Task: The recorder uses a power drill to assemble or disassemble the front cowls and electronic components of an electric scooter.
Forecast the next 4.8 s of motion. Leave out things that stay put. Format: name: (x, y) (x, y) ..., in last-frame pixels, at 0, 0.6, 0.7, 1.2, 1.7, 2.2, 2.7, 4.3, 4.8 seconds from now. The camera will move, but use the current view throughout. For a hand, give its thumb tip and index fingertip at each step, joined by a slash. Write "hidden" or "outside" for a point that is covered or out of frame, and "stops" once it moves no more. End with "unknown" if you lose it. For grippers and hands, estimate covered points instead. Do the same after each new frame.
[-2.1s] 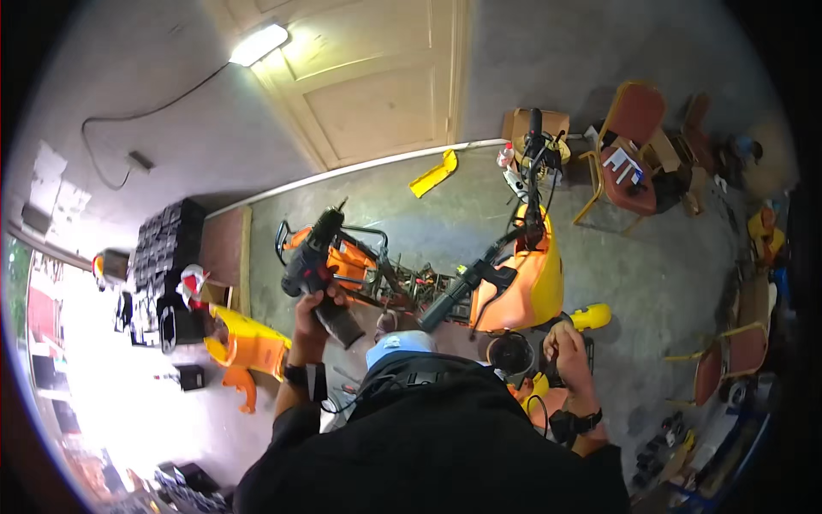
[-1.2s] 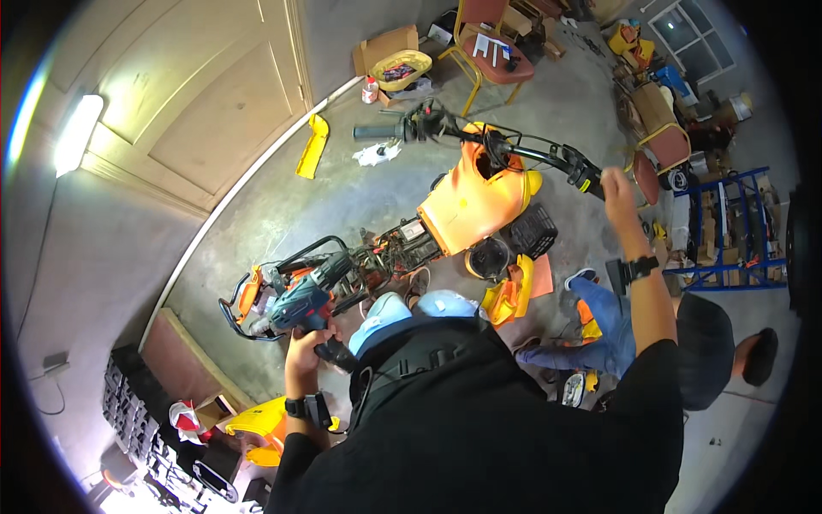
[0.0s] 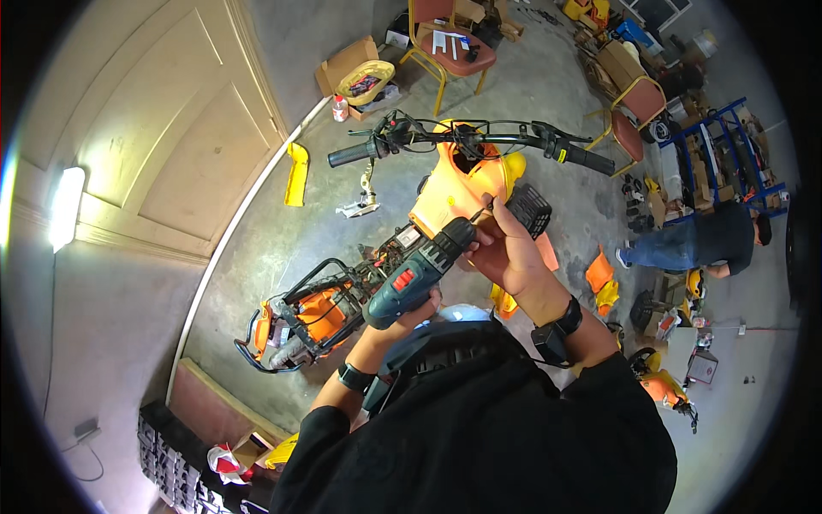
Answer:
teal cordless drill: (414, 276) (399, 288) (401, 289) (413, 279) (448, 278) (455, 234) (448, 214) (426, 254) (422, 263)
small dark screw: (488, 209) (460, 216) (459, 217) (480, 211) (483, 212) (481, 183) hidden (475, 210) (472, 209)
left hand: (437, 296)/(434, 291) (421, 307)/(416, 301) (421, 308)/(418, 301) (436, 307)/(435, 294) (442, 300)/(436, 264) (455, 245)/(449, 226) (441, 214)/(441, 203) (428, 269)/(431, 246) (428, 280)/(428, 260)
right hand: (499, 201)/(481, 200) (470, 204)/(449, 205) (470, 204)/(451, 206) (492, 205)/(472, 201) (492, 206)/(472, 203) (483, 177)/(478, 180) (485, 167)/(484, 168) (485, 204)/(478, 201) (479, 202)/(469, 198)

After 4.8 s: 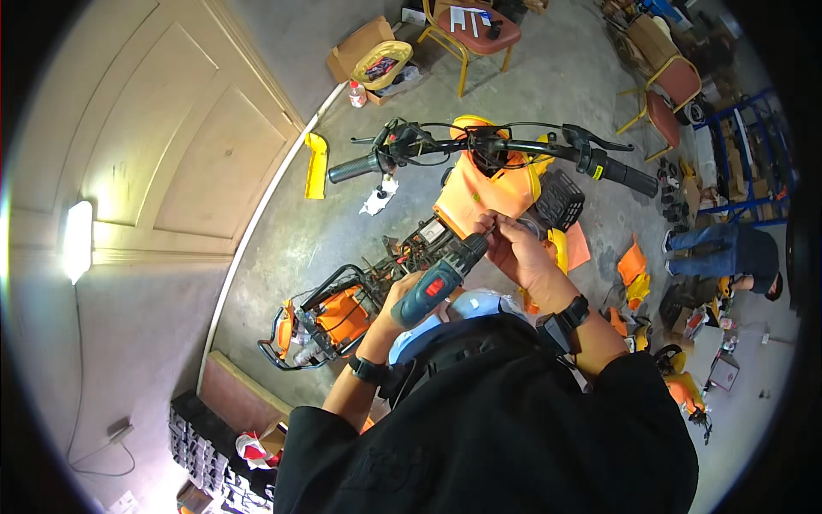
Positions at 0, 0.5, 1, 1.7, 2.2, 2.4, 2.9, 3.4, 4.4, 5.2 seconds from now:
teal cordless drill: (435, 285) (438, 288) (457, 268) (470, 224) (466, 220) (470, 222) (473, 222) (470, 220) (466, 214) (470, 212)
left hand: (441, 304)/(442, 283) (449, 309)/(446, 286) (457, 288)/(457, 260) (460, 229)/(462, 211) (455, 225)/(458, 203) (457, 227)/(460, 207) (463, 225)/(465, 208) (460, 220)/(464, 203) (460, 224)/(464, 200) (468, 221)/(473, 203)
right hand: (500, 219)/(488, 214) (502, 221)/(489, 216) (510, 199)/(499, 199) (507, 169)/(504, 168) (510, 170)/(509, 172) (513, 171)/(514, 174) (517, 173)/(517, 182) (517, 174)/(516, 179) (514, 173)/(517, 181) (522, 174)/(526, 182)

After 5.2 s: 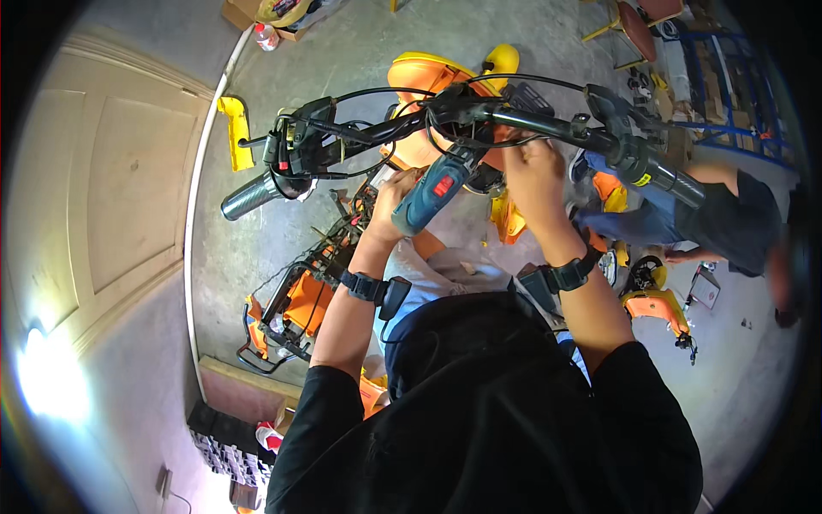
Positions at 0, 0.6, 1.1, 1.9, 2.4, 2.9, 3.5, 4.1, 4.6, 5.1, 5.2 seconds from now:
teal cordless drill: (434, 189) (441, 191) (439, 188) (448, 193) (441, 191) (439, 195) (380, 220) (343, 266) (351, 307) (391, 353) (389, 352)
left hand: (433, 201)/(437, 175) (455, 205)/(457, 180) (458, 204)/(456, 195) (477, 213)/(474, 194) (479, 210)/(473, 200) (475, 220)/(470, 200) (402, 252)/(409, 218) (357, 288)/(354, 284) (361, 329)/(358, 330) (408, 371)/(404, 372) (405, 371)/(402, 370)
right hand: (507, 136)/(511, 144) (513, 142)/(510, 124) (516, 144)/(511, 124) (501, 157)/(502, 125) (488, 166)/(502, 112) (482, 162)/(505, 108) (476, 161)/(495, 109) (559, 297)/(563, 294) (563, 225)/(561, 224) (523, 197)/(522, 198) (510, 196)/(508, 197)

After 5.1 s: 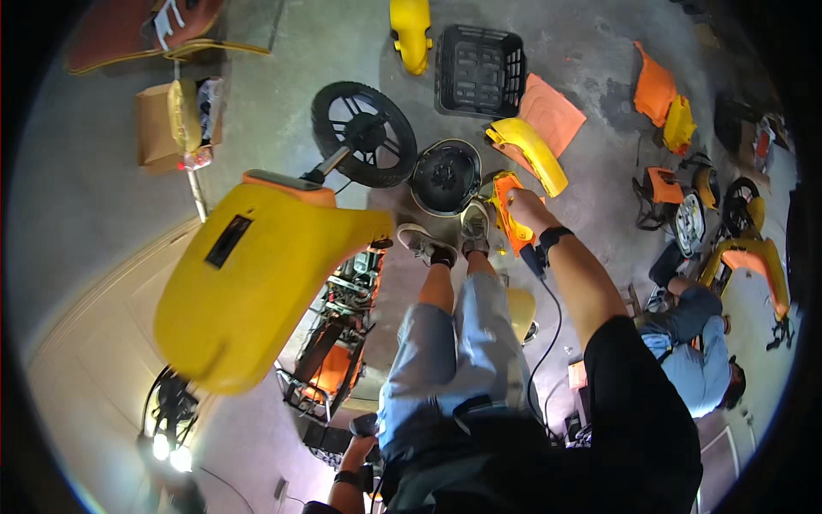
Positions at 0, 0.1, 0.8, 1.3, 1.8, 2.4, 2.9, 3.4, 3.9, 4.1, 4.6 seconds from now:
teal cordless drill: (363, 425) (367, 421) (390, 404) (390, 397) (392, 405) (391, 402) (391, 404) (378, 384) (348, 379) (348, 387) (300, 457)
left hand: (377, 441)/(376, 439) (380, 438)/(380, 435) (403, 416)/(406, 414) (399, 412)/(402, 410) (400, 420)/(405, 418) (397, 426)/(399, 415) (399, 422)/(402, 417) (392, 397)/(397, 399) (363, 394)/(364, 395) (362, 403)/(364, 404) (324, 469)/(321, 456)
right hand: (506, 206)/(508, 203) (492, 205)/(494, 203) (458, 203)/(462, 191) (451, 190)/(453, 187) (456, 194)/(457, 196) (447, 193)/(449, 189) (437, 187)/(443, 188) (469, 195)/(464, 198) (526, 279)/(515, 266) (529, 319)/(513, 312) (379, 435)/(374, 423)

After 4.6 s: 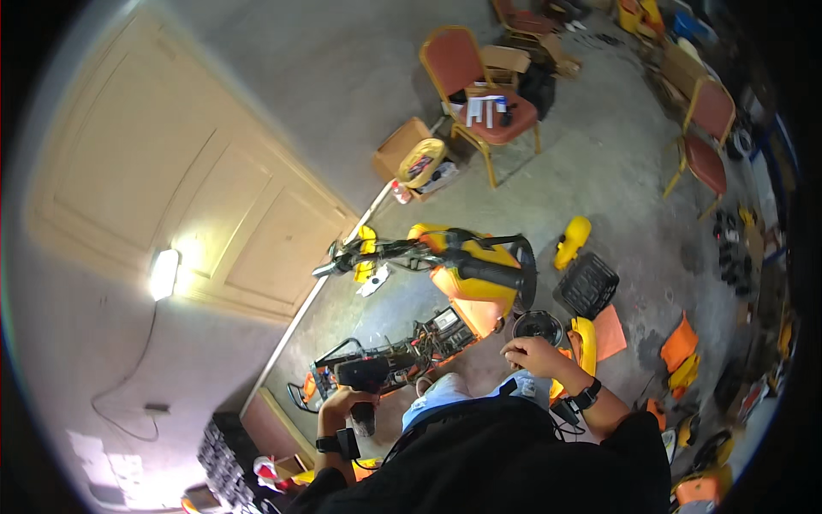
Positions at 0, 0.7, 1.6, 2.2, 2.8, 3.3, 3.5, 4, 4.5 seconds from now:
teal cordless drill: (362, 378) (301, 396) (283, 343) (305, 298) (292, 240) (285, 203) (292, 204) (340, 212) (337, 201)
black scooter handlebar: (417, 253) (433, 245) (420, 252) (432, 261) (482, 294) (494, 297) (487, 297) (450, 283) (417, 262)
left hand: (374, 399)/(376, 391) (310, 410)/(317, 403) (293, 363)/(301, 352) (293, 317)/(300, 306) (281, 253)/(288, 247) (278, 223)/(294, 212) (284, 223)/(298, 213) (326, 226)/(330, 222) (312, 218)/(331, 224)
right hand: (508, 357)/(504, 354) (514, 241)/(521, 239) (486, 301)/(494, 299) (497, 331)/(506, 328) (476, 404)/(482, 408) (435, 409)/(442, 413) (431, 405)/(436, 410) (403, 404)/(408, 405) (336, 270)/(343, 266)

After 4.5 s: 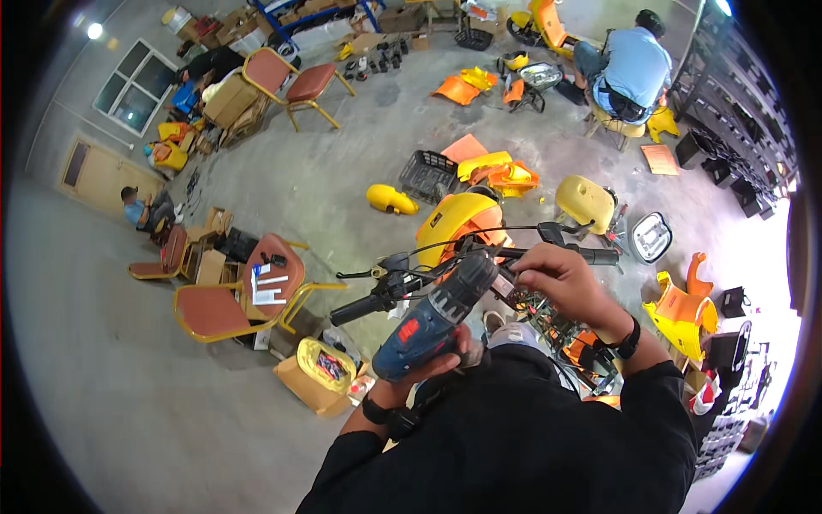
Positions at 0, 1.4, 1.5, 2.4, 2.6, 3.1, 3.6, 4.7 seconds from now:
teal cordless drill: (428, 326) (556, 353) (557, 348) (554, 330) (544, 317) (533, 313) (526, 311) (516, 300)
small dark screw: (509, 263) hidden hidden (468, 305) (474, 294) (478, 284) (460, 282) (450, 272)
left hand: (459, 363)/(463, 323) (561, 381)/(560, 354) (562, 382)/(558, 353) (462, 307)/(477, 307) (466, 291)/(479, 292) (472, 280)/(474, 286) (450, 274)/(458, 287) (448, 273)/(449, 273)
right hand: (524, 280)/(517, 271) (542, 374)/(538, 361) (544, 369)/(538, 360) (559, 359)/(537, 335) (544, 346)/(527, 323) (530, 340)/(519, 315) (524, 334)/(509, 315) (513, 321)/(496, 306)

